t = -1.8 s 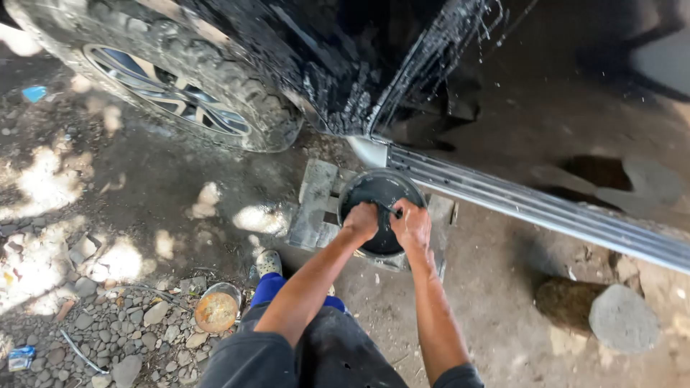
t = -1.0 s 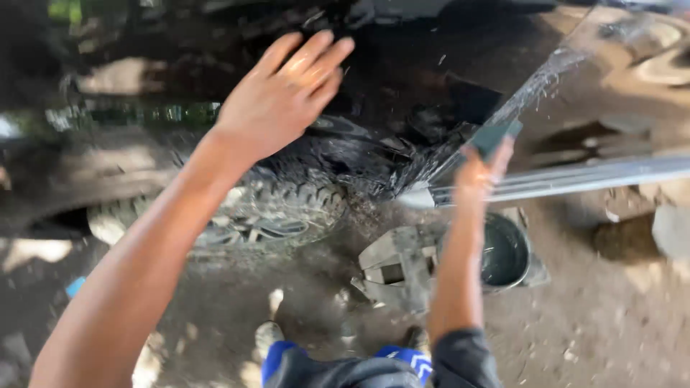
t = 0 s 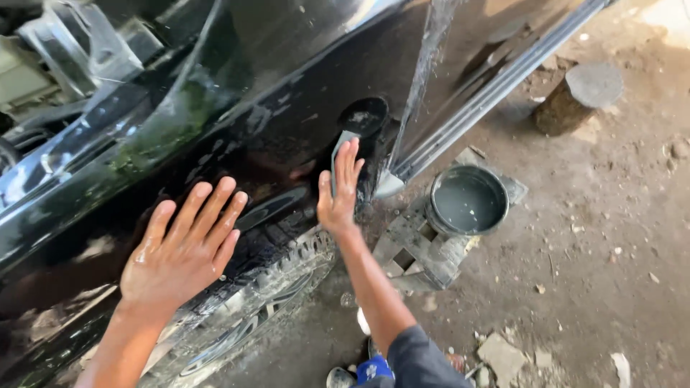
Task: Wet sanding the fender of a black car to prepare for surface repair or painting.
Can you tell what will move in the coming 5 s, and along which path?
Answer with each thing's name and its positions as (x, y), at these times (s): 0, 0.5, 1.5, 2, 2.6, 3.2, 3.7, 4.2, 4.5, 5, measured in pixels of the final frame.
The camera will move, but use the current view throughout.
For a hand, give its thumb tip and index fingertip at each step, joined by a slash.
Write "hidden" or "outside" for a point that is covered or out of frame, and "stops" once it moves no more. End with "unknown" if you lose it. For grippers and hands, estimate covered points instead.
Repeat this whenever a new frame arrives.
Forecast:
grey-green sandpaper sheet: (343, 154) (384, 147) (398, 102) (392, 52) (358, 145) (416, 30) (354, 95) (388, 115) (360, 140) (391, 126)
left hand: (233, 235)/(240, 189) (293, 190)/(306, 152) (299, 190)/(313, 150) (296, 185)/(311, 144) (293, 185)/(309, 142) (309, 178)/(313, 134) (308, 175)/(307, 129) (305, 171)/(308, 128) stops
right hand: (336, 166)/(360, 139) (369, 154)/(388, 134) (380, 119)/(401, 102) (369, 77)/(398, 47) (348, 155)/(370, 128) (387, 75)/(415, 40) (332, 132)/(365, 92) (368, 135)/(390, 107) (355, 155)/(381, 128) (374, 151)/(397, 118)

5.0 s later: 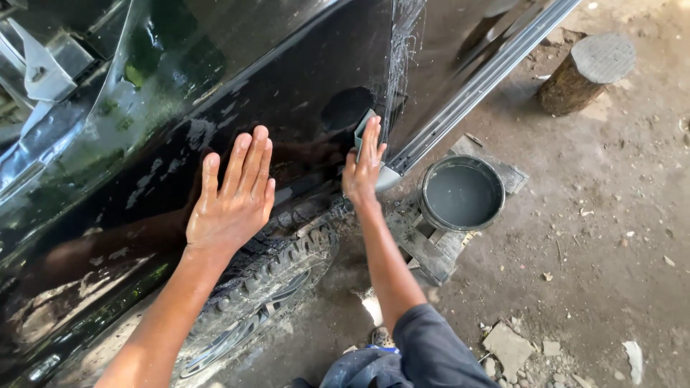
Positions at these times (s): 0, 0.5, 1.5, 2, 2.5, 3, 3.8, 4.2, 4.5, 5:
grey-green sandpaper sheet: (364, 128) (302, 150) (358, 137) (317, 151) (272, 153) (267, 162) (272, 155) (291, 142) (348, 142) (292, 146)
left hand: (268, 179)/(265, 136) (264, 183)/(262, 139) (257, 183)/(260, 138) (250, 182)/(249, 139) (262, 200)/(245, 147) (226, 205)/(221, 166) stops
right hand: (350, 154)/(369, 119) (301, 174)/(320, 135) (347, 157)/(353, 125) (301, 176)/(312, 146) (258, 190)/(264, 155) (265, 185)/(267, 151) (287, 165)/(308, 132) (277, 172)/(308, 137) (334, 153)/(359, 131) (280, 180)/(292, 148)

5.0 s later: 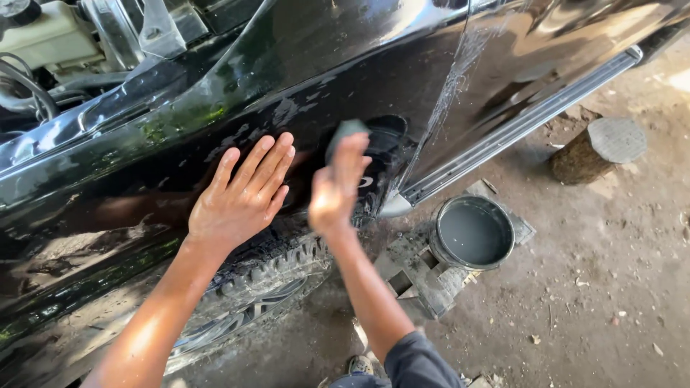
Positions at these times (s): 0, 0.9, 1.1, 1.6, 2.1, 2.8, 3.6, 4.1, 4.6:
grey-green sandpaper sheet: (346, 139) (470, 201) (475, 227) (440, 142) (412, 124) (377, 134) (415, 52) (431, 101) (419, 132)
right hand: (327, 169)/(346, 141) (466, 211)/(472, 198) (471, 237)/(476, 227) (441, 142)/(442, 137) (391, 142)/(410, 124) (363, 156)/(378, 134) (399, 89)/(419, 59) (418, 115)/(438, 92) (407, 135)/(427, 117)

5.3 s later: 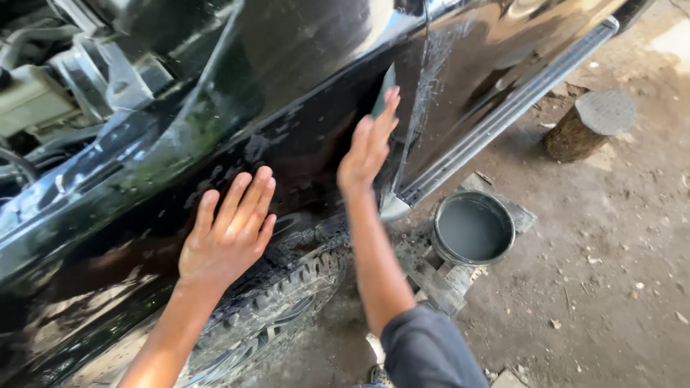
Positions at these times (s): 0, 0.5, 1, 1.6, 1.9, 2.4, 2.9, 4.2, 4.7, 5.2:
grey-green sandpaper sheet: (384, 93) (334, 111) (307, 155) (379, 120) (329, 158) (400, 138) (409, 153) (352, 130) (303, 176) (314, 171)
right hand: (366, 121)/(394, 95) (318, 152)/(340, 123) (288, 188)/(305, 158) (355, 141)/(373, 114) (323, 179)/(333, 155) (377, 156)/(374, 143) (416, 159)/(418, 156) (341, 156)/(365, 133) (304, 181)/(324, 153) (305, 192)/(313, 161)

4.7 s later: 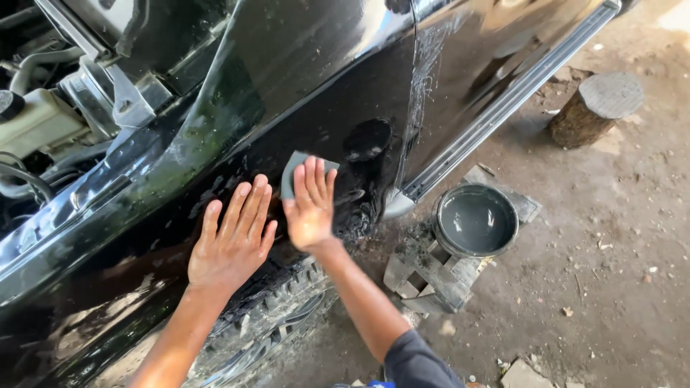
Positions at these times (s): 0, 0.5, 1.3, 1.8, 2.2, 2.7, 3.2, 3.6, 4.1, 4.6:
grey-green sandpaper sheet: (303, 175) (313, 169) (294, 189) (301, 177) (323, 149) (298, 134) (297, 180) (387, 146) (401, 123) (405, 93)
left hand: (270, 218)/(263, 180) (267, 221)/(262, 182) (267, 219)/(262, 180) (266, 220)/(261, 181) (267, 220)/(263, 181) (269, 221)/(264, 182) (267, 224)/(251, 185) (267, 221)/(249, 181) (269, 226)/(249, 183) (271, 230)/(245, 189)
right hand: (304, 179)/(322, 151) (306, 191)/(312, 160) (303, 191)/(309, 167) (315, 186)/(323, 160) (334, 167)/(353, 141) (313, 152)/(327, 118) (299, 191)/(298, 161) (377, 154)/(391, 134) (385, 133)/(401, 114) (390, 113)/(408, 93)

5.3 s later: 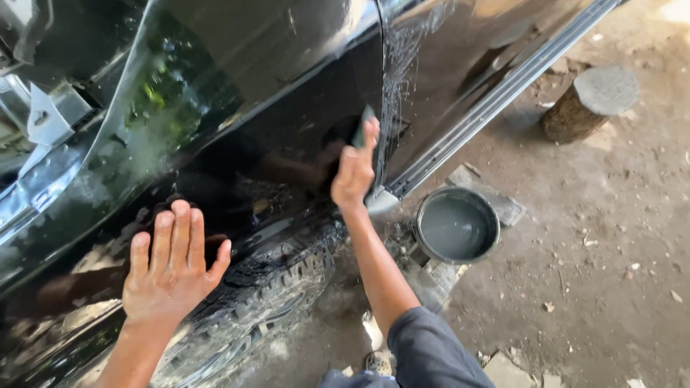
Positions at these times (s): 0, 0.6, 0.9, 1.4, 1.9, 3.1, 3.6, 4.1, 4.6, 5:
grey-green sandpaper sheet: (364, 127) (359, 147) (338, 163) (351, 150) (270, 171) (327, 130) (251, 177) (309, 182) (340, 130) (361, 146)
right hand: (348, 142)/(363, 115) (340, 168)/(361, 145) (312, 185)/(323, 160) (325, 178)/(344, 156) (271, 196)/(280, 163) (312, 159)/(327, 133) (252, 185)/(261, 154) (305, 191)/(316, 163) (331, 155)/(343, 126) (346, 162)/(358, 139)

